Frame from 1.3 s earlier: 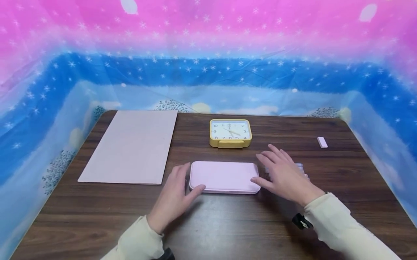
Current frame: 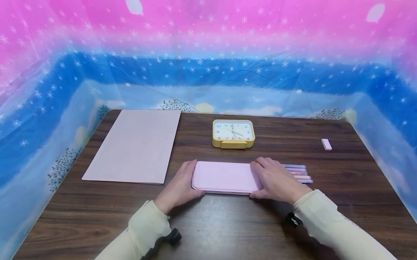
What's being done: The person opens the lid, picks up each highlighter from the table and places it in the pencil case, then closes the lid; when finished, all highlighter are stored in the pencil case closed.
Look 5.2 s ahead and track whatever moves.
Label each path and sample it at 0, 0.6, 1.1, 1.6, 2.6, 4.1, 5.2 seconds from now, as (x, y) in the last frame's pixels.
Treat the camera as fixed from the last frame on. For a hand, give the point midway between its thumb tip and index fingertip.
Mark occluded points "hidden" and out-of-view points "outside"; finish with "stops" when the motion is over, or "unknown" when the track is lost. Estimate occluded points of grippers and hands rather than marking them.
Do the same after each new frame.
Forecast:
pink pencil case: (227, 177) (226, 178) (227, 177) (228, 176) (229, 166) stops
right hand: (245, 177) (245, 178) (246, 178) (247, 172) (253, 140) (297, 160) (293, 162)

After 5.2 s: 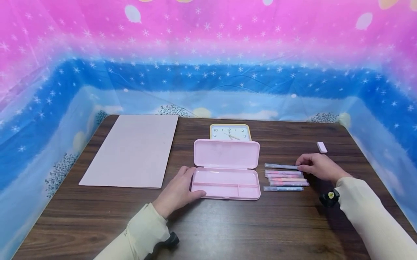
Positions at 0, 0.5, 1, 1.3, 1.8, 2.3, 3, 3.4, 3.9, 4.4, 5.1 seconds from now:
lavender-gray highlighter: (283, 166) (285, 160) (277, 155) (254, 162) (232, 173) (229, 181) stops
right hand: (289, 165) (294, 162) (285, 157) (265, 161) (242, 171) (238, 179) (248, 177) (276, 167) (296, 167) (291, 169) (289, 168)

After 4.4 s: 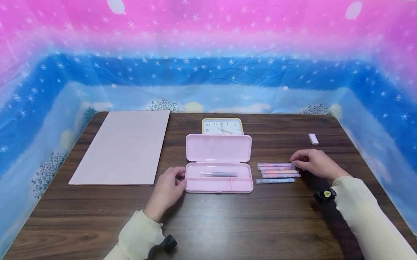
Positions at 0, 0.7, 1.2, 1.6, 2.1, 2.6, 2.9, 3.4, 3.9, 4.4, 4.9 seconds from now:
lilac and coral highlighter: (276, 165) (273, 162) (275, 156) (272, 150) (246, 158) (222, 168) (219, 172) stops
right hand: (283, 161) (281, 160) (286, 156) (284, 152) (258, 156) (234, 165) (232, 165) (238, 161) (270, 152) (286, 158) (285, 165)

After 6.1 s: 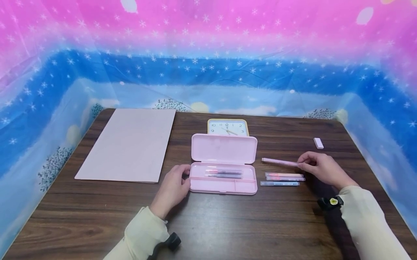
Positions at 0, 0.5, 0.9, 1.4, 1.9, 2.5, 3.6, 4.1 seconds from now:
pink highlighter: (281, 162) (275, 158) (251, 160) (231, 165) (227, 168) stops
right hand: (289, 163) (284, 160) (262, 160) (243, 164) (239, 166) (242, 164) (289, 164) (292, 171)

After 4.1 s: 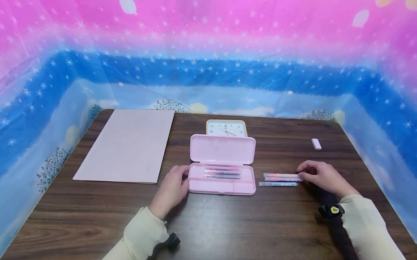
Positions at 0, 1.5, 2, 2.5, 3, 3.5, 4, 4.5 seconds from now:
peach highlighter: (282, 175) (282, 163) (262, 163) (227, 173) (214, 186) stops
right hand: (290, 171) (290, 166) (271, 166) (241, 173) (224, 184) (222, 184) (233, 175) (270, 161)

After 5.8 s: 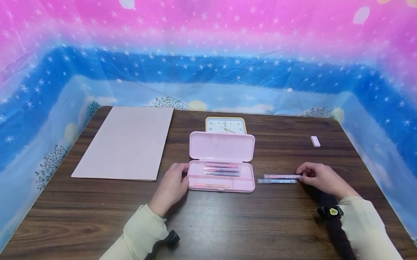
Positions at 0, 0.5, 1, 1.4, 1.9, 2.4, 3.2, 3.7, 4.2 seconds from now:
pink and lilac highlighter: (283, 176) (282, 175) (282, 170) (269, 164) (246, 158) (227, 164) (223, 169) stops
right hand: (290, 174) (290, 174) (290, 171) (277, 165) (255, 159) (239, 164) (234, 166) (238, 162) (252, 159)

